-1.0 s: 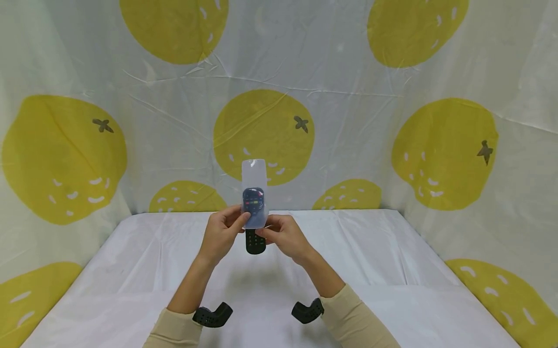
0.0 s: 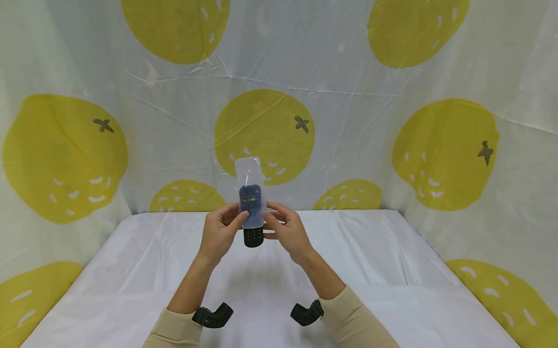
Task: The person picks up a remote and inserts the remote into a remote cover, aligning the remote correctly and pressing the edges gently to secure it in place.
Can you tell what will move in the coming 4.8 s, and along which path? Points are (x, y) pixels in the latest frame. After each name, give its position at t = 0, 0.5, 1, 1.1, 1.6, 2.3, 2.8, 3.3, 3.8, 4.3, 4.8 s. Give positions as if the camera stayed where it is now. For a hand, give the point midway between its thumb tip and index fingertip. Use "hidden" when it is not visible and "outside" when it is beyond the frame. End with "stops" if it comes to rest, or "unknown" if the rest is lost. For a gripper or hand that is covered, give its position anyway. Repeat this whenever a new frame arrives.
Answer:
translucent remote cover: (250, 193) (255, 194) (256, 196) (256, 195) (250, 190) (252, 191) (252, 191) (250, 188) (252, 190) (250, 191) (265, 199)
left hand: (254, 210) (256, 209) (256, 211) (256, 211) (250, 207) (252, 208) (250, 208) (250, 206) (252, 208) (252, 209) (264, 215)
right hand: (268, 210) (269, 213) (271, 217) (271, 217) (256, 229) (257, 229) (264, 220) (256, 230) (257, 229) (269, 213) (272, 211)

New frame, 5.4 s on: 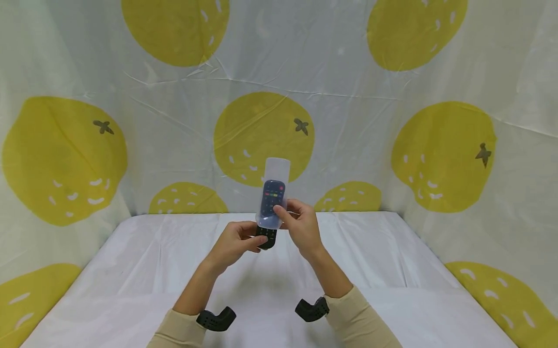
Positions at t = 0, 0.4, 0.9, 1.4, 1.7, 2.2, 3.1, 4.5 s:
black remote control: (269, 214) (266, 212) (265, 211) (266, 211) (266, 211) (265, 210) (255, 199) (250, 205)
translucent remote cover: (273, 193) (270, 192) (270, 193) (269, 194) (269, 194) (269, 194) (256, 183) (250, 189)
left hand: (274, 235) (270, 232) (269, 232) (269, 232) (269, 231) (269, 231) (262, 222) (248, 209)
right hand: (280, 206) (281, 206) (280, 208) (279, 209) (279, 209) (279, 210) (266, 222) (257, 229)

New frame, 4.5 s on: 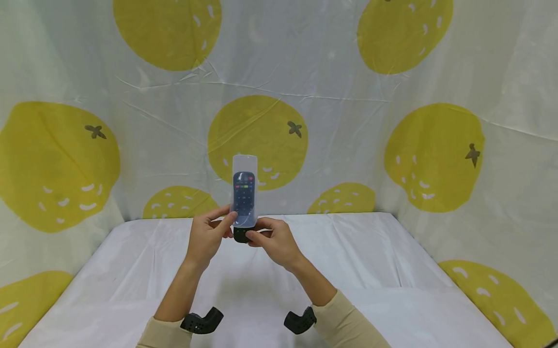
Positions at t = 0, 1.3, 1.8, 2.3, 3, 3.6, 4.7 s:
black remote control: (244, 207) (248, 204) (247, 203) (247, 203) (246, 201) (248, 202) (254, 200)
right hand: (251, 231) (254, 227) (255, 227) (255, 225) (255, 226) (262, 216) (268, 216)

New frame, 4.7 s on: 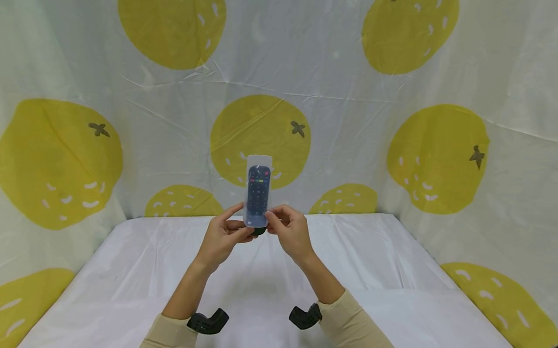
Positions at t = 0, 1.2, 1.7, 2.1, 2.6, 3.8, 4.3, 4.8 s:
right hand: (270, 216) (270, 223) (270, 222) (265, 222) (258, 231) (260, 225) (264, 216) (266, 214)

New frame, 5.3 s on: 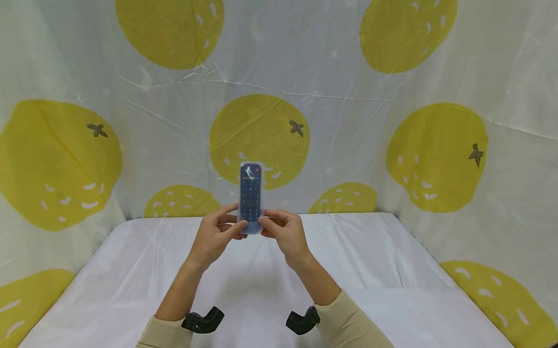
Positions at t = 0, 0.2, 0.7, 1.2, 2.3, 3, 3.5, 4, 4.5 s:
black remote control: (250, 198) (250, 198) (249, 199) (249, 199) (252, 205) (253, 200) (259, 202) (260, 203) (264, 206)
translucent remote cover: (251, 197) (250, 198) (249, 199) (249, 199) (252, 206) (253, 201) (259, 203) (260, 204) (264, 206)

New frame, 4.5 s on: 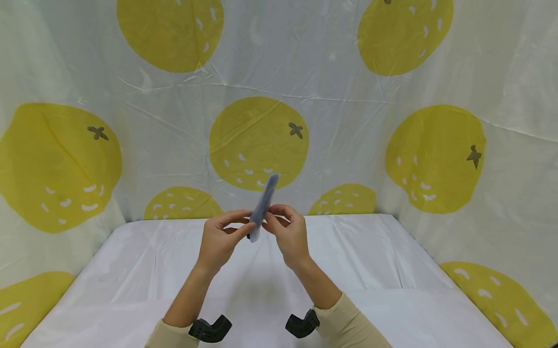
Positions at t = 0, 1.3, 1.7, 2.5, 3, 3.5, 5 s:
right hand: (271, 213) (276, 210) (278, 212) (278, 208) (276, 208) (281, 208) (282, 208)

